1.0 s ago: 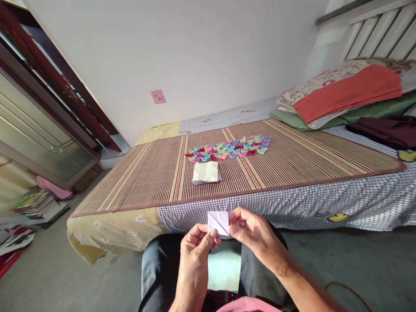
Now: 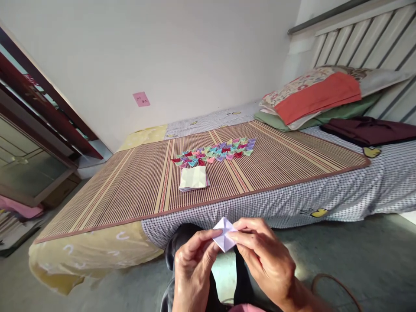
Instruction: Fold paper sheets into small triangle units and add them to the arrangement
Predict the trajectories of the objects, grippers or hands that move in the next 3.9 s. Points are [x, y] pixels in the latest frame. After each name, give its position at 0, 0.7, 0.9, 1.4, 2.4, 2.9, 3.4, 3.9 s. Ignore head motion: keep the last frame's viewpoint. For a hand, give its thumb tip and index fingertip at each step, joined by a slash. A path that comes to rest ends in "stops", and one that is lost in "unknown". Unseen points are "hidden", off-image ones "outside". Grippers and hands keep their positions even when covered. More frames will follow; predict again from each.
lavender folded paper: [225, 235] [221, 240] [223, 237] [220, 240] [219, 244] [221, 248] [222, 251] [229, 247]
left hand: [220, 245]/[222, 235] [212, 240]/[218, 235] [220, 247]/[223, 239] [219, 241]/[220, 251] [219, 245]/[219, 250] [217, 248]/[219, 256] [219, 246]/[214, 246] [227, 250]/[228, 269]
right hand: [241, 237]/[227, 237] [235, 240]/[227, 245] [234, 240]/[231, 247] [227, 239]/[233, 255] [226, 239]/[232, 254] [224, 241]/[230, 255] [224, 243]/[224, 246] [231, 232]/[232, 245]

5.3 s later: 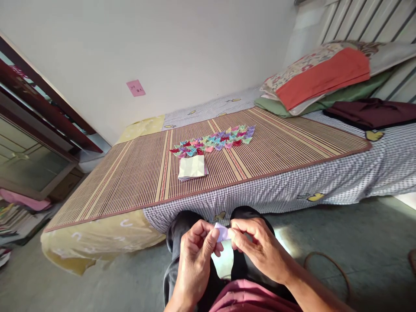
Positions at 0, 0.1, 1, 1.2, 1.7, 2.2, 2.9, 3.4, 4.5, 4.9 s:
left hand: [218, 226]/[218, 241] [219, 227]/[220, 242] [223, 229]/[225, 245] [223, 229]/[225, 247] [223, 227]/[220, 242] [225, 227]/[222, 238] [223, 230]/[219, 235] [225, 224]/[231, 231] [231, 230]/[227, 239] [235, 236]/[230, 252]
right hand: [225, 229]/[240, 252] [224, 230]/[239, 249] [226, 222]/[233, 240] [226, 221]/[233, 239] [224, 221]/[229, 235] [225, 227]/[238, 241] [226, 229]/[225, 233] [232, 225]/[220, 230] [227, 219]/[227, 227] [222, 218]/[227, 234]

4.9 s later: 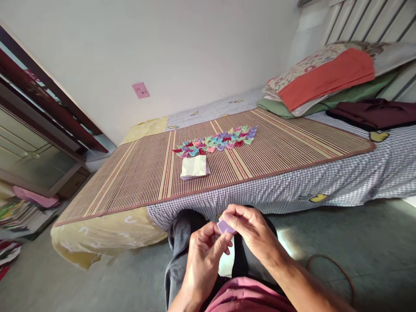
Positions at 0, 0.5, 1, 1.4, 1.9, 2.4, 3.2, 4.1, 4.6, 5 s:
lavender folded paper: [226, 227] [225, 228] [217, 233] [218, 239] [217, 235] [215, 234] [212, 231] [216, 240] [208, 245] [202, 226]
left hand: [233, 231]/[229, 247] [226, 231]/[220, 249] [213, 232]/[211, 247] [220, 233]/[219, 245] [218, 235]/[219, 246] [210, 230]/[210, 242] [214, 234]/[211, 247] [226, 245]/[217, 258] [201, 249]/[207, 247] [200, 234]/[201, 230]
right hand: [222, 213]/[226, 229] [218, 219]/[224, 230] [217, 226]/[218, 236] [217, 225]/[221, 239] [219, 229]/[221, 241] [217, 224]/[225, 240] [218, 222]/[230, 238] [212, 230]/[222, 242] [201, 227]/[206, 238] [208, 232]/[206, 235]

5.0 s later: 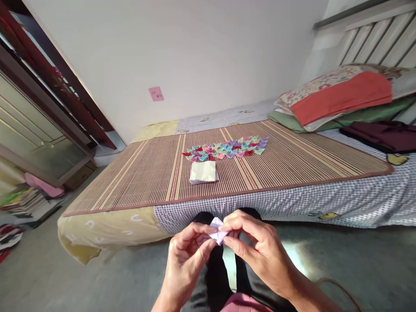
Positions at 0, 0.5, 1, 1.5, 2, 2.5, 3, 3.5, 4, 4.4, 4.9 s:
lavender folded paper: [218, 231] [225, 222] [226, 223] [225, 225] [222, 226] [226, 229] [231, 229] [230, 219] [232, 222] [229, 219] [229, 217]
left hand: [216, 239]/[217, 235] [224, 225]/[226, 230] [228, 223]/[226, 231] [226, 224]/[223, 232] [222, 223]/[212, 220] [227, 222]/[221, 231] [232, 223]/[225, 235] [231, 221]/[228, 232] [231, 224]/[226, 215] [226, 224]/[224, 223] [229, 223]/[227, 223]
right hand: [224, 238]/[222, 240] [230, 223]/[230, 229] [231, 222]/[235, 232] [229, 221]/[233, 225] [223, 220]/[226, 229] [227, 219]/[236, 234] [227, 222]/[236, 235] [230, 220]/[235, 232] [244, 221]/[237, 227] [241, 223]/[233, 223] [237, 220]/[235, 226]

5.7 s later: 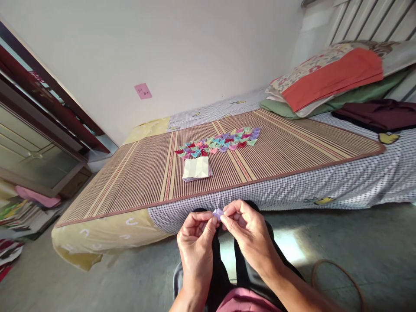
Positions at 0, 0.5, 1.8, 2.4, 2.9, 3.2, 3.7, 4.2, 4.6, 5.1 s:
lavender folded paper: [218, 215] [216, 217] [227, 221] [232, 243] [229, 250] [221, 228] [223, 201] [221, 199] [219, 196] [217, 196]
left hand: [218, 216]/[211, 218] [219, 217]/[218, 226] [220, 216]/[225, 219] [235, 240]/[234, 242] [228, 241]/[229, 245] [219, 219]/[219, 225] [224, 194]/[224, 207] [222, 191]/[222, 204] [220, 191]/[219, 198] [217, 199]/[218, 198]
right hand: [221, 213]/[225, 219] [219, 215]/[222, 224] [238, 220]/[243, 235] [239, 235]/[245, 252] [235, 240]/[240, 254] [225, 218]/[231, 232] [225, 191]/[225, 199] [225, 189]/[227, 195] [226, 184]/[228, 191] [228, 184]/[229, 190]

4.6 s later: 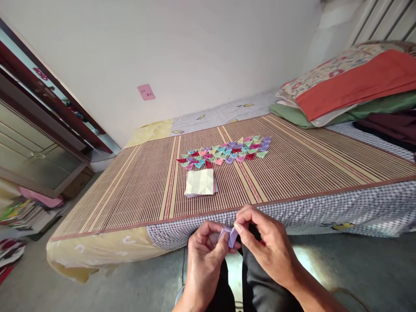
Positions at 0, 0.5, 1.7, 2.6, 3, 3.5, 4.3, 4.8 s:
lavender folded paper: [229, 237] [226, 234] [224, 232] [229, 233] [232, 224] [237, 241] [239, 245] [233, 250]
left hand: [231, 231]/[229, 237] [226, 235]/[228, 235] [230, 230]/[230, 230] [230, 232]/[234, 230] [238, 236]/[232, 222] [236, 233]/[234, 226] [236, 242]/[240, 251] [238, 242]/[239, 251]
right hand: [238, 221]/[241, 232] [241, 221]/[242, 230] [235, 224]/[233, 236] [243, 226]/[232, 229] [242, 225]/[242, 233] [248, 231]/[247, 244] [246, 232]/[249, 244] [243, 238]/[239, 251]

